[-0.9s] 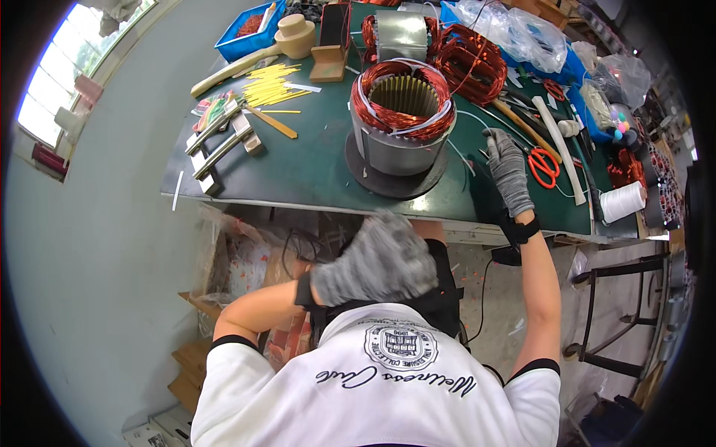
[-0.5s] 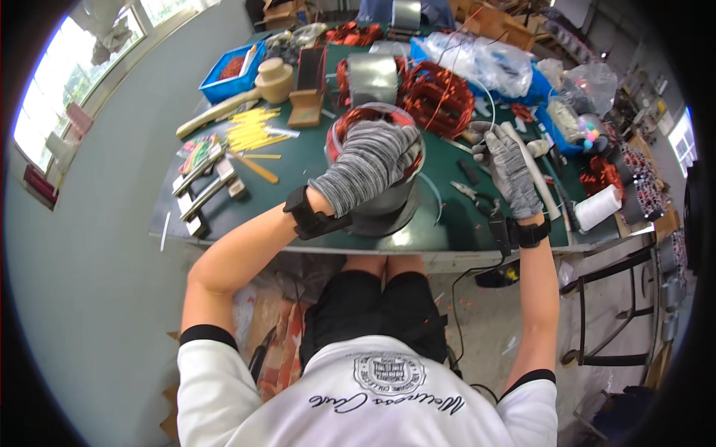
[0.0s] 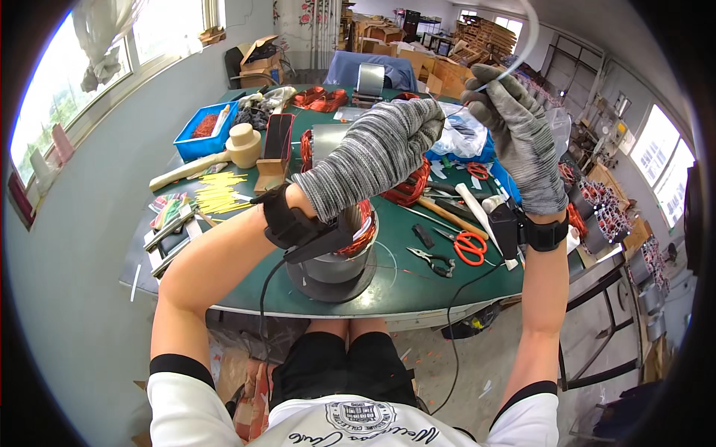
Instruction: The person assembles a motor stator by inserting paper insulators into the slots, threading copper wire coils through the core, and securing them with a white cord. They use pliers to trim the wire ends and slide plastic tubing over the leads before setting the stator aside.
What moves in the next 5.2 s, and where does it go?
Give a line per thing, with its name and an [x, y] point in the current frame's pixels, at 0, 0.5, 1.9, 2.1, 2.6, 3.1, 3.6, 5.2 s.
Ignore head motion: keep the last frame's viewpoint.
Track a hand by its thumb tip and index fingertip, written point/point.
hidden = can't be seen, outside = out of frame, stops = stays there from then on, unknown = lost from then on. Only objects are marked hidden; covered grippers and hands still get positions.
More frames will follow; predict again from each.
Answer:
thin white plastic tube: [531, 36] [480, 83] [559, 101] [565, 98] [528, 105] [488, 77] [403, 175] [380, 180]
thin copper lead wire: [451, 113] [407, 117] [495, 128] [496, 127] [486, 130] [424, 174] [370, 210] [388, 145]
left hand: [434, 131]/[438, 114] [426, 54]/[424, 54] [476, 149]/[486, 131] [477, 150]/[489, 129] [471, 147]/[478, 134] [418, 187]/[422, 186] [364, 232]/[372, 216] [410, 84]/[417, 101]
right hand: [502, 89]/[482, 75] [461, 129]/[439, 129] [537, 114]/[519, 106] [536, 111]/[518, 105] [515, 120]/[499, 114] [466, 147]/[456, 148] [389, 200]/[384, 197] [365, 219]/[363, 215]

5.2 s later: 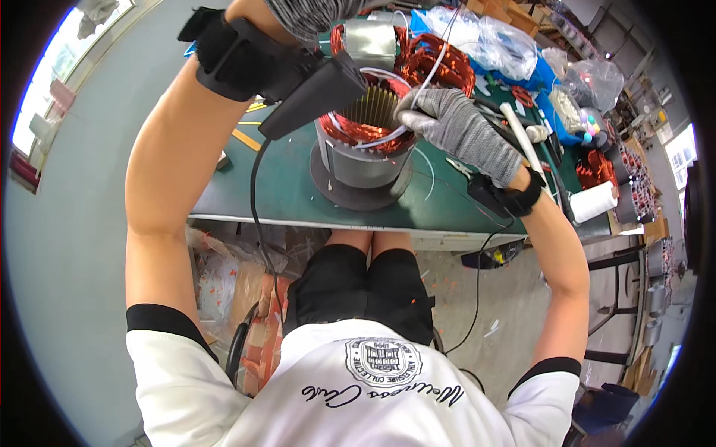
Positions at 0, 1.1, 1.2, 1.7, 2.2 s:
thin white plastic tube: [432, 72] [508, 53] [525, 37] outside outside
thin copper lead wire: [453, 22] [415, 90] [411, 72] outside outside
left hand: outside [431, 85]/[430, 83] [446, 56]/[443, 63] outside/[476, 10] outside/[478, 11]
right hand: [411, 114]/[408, 109] [505, 92]/[496, 95] [524, 65]/[513, 65] outside outside

